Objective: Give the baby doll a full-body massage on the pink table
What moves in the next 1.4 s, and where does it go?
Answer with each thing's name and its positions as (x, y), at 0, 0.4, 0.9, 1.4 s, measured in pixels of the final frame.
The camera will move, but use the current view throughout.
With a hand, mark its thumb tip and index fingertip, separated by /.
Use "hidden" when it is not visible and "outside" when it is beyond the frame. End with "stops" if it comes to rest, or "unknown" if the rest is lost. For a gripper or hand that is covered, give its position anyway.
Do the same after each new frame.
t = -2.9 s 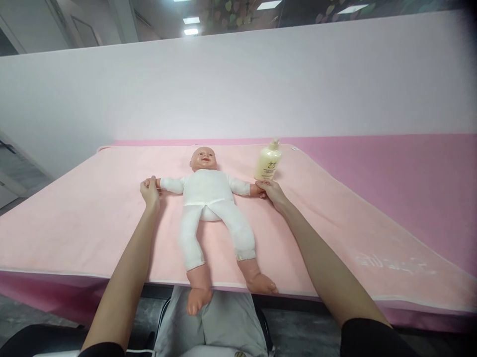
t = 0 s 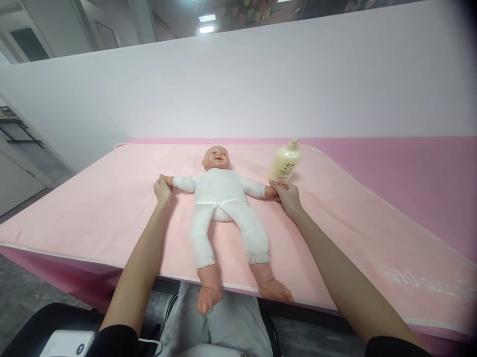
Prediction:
right hand: (271, 182)/(272, 186) (273, 181)/(273, 186) (281, 176)/(275, 185) (271, 182)/(273, 186)

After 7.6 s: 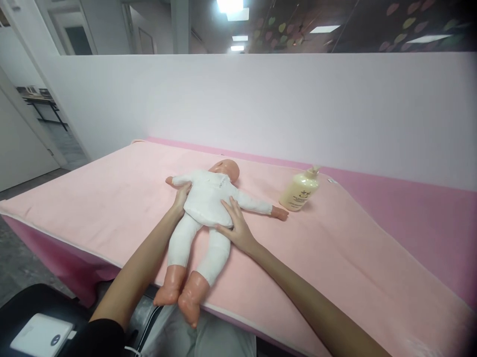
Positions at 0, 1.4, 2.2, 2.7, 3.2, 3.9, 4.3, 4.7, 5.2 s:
baby doll with white cloth body: (205, 209) (219, 207) stops
left hand: (193, 181)/(200, 185) (216, 205)/(222, 199) (213, 198)/(218, 196) (217, 196)/(222, 194) (216, 187)/(218, 188) (212, 184)/(217, 183) (208, 188)/(213, 184) stops
right hand: (214, 225)/(221, 201) (236, 205)/(229, 209) (226, 204)/(225, 198) (231, 196)/(231, 190) (228, 198)/(226, 195) (234, 189)/(233, 186) (238, 199)/(238, 193) stops

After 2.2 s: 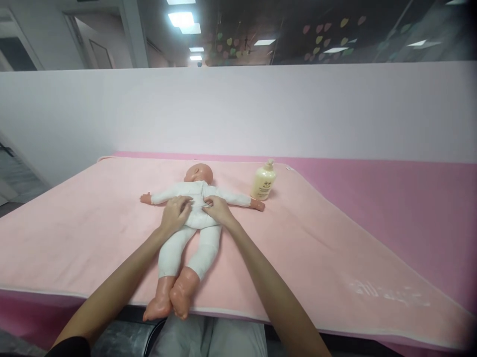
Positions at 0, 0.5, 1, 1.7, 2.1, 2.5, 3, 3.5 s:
left hand: (189, 206)/(194, 203) (194, 203)/(199, 201) (192, 195)/(194, 195) (188, 193)/(192, 191) (185, 197)/(189, 192) stops
right hand: (204, 209)/(202, 203) (206, 201)/(207, 195) (205, 203)/(202, 200) (209, 193)/(209, 190) (214, 202)/(214, 196) stops

